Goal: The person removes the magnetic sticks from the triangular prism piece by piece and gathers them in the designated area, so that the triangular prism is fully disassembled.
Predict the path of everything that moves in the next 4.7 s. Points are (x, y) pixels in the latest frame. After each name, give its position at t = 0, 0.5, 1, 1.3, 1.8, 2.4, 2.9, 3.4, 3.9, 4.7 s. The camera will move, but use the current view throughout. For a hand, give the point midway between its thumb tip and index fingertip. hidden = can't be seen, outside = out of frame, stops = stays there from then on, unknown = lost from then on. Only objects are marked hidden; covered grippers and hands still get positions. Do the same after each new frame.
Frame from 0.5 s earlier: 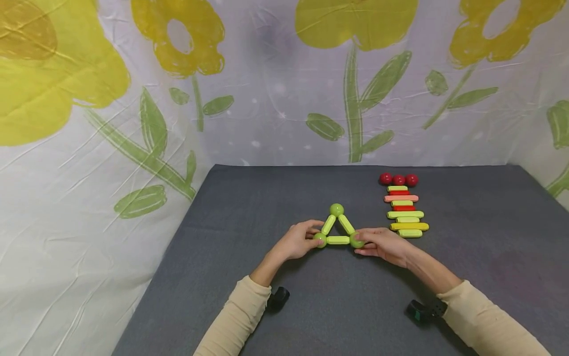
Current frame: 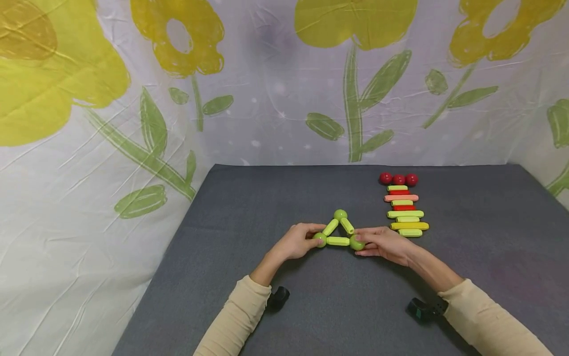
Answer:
green magnetic ball: (357, 242) (356, 239) (355, 238) (356, 238) (356, 237) (364, 230) (383, 215) (406, 201) (421, 192) (427, 185)
right hand: (347, 233) (343, 236) (344, 234) (345, 234) (346, 231) (354, 226) (376, 209) (398, 195) (413, 186) (420, 181)

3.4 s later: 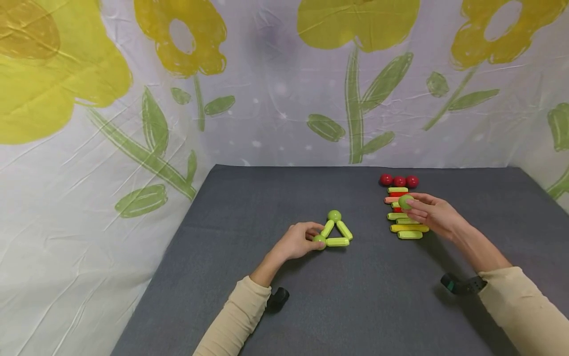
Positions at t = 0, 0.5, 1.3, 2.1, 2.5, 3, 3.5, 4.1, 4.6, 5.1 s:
green magnetic ball: (406, 203) (422, 193) (428, 187) (425, 184) stops
right hand: (398, 197) (414, 188) (420, 183) (419, 180) (418, 179) (419, 178) (424, 179) (426, 177) (401, 183) (375, 197)

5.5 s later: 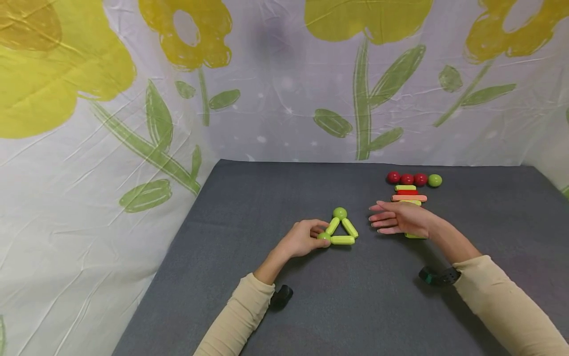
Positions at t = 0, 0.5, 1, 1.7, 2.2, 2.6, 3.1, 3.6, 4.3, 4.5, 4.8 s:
short lime magnetic stick: (349, 227) (349, 227) (349, 227) (350, 228) (350, 227) (351, 226) (354, 227) (360, 226) (379, 225) (385, 225) (395, 225)
right hand: (366, 205) (352, 215) (349, 215) (342, 220) (338, 220) (337, 221) (339, 221) (349, 219) (371, 217) (379, 218) (391, 217)

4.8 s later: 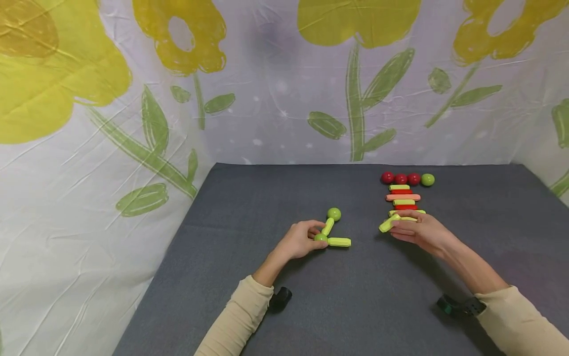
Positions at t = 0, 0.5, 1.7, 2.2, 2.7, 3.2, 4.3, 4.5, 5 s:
short lime magnetic stick: (389, 223) (406, 227) (416, 239) stops
right hand: (385, 216) (401, 220) (414, 238) (417, 235) (414, 233) (405, 236) (347, 229) (337, 231) (326, 237)

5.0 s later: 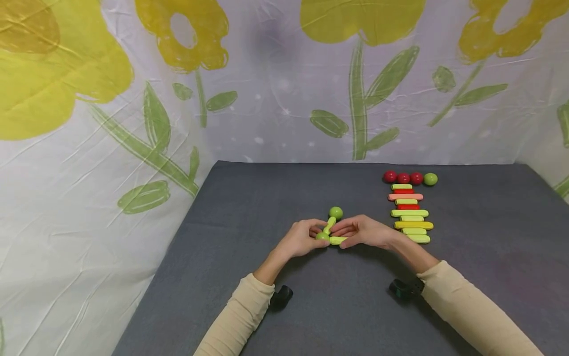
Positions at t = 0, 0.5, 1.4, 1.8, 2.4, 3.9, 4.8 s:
short lime magnetic stick: (340, 240) (340, 241) (343, 236) (353, 232) (366, 232) (407, 241) (436, 229)
right hand: (328, 236) (327, 239) (329, 234) (338, 225) (353, 224) (403, 234) (434, 225)

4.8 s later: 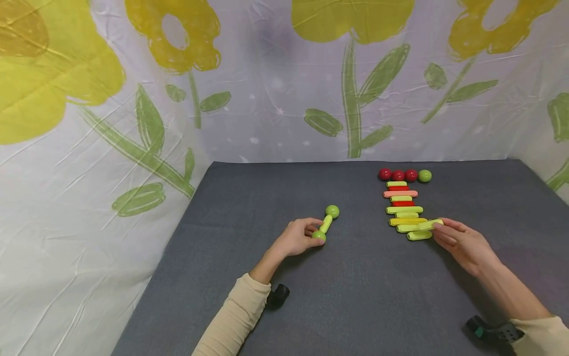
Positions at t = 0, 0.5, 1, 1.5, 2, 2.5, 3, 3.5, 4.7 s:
short lime magnetic stick: (430, 225) (424, 228) (422, 236) (417, 243) stops
right hand: (428, 221) (420, 223) (421, 233) (415, 240) (416, 239) (406, 241) (393, 238) (369, 226) (333, 210)

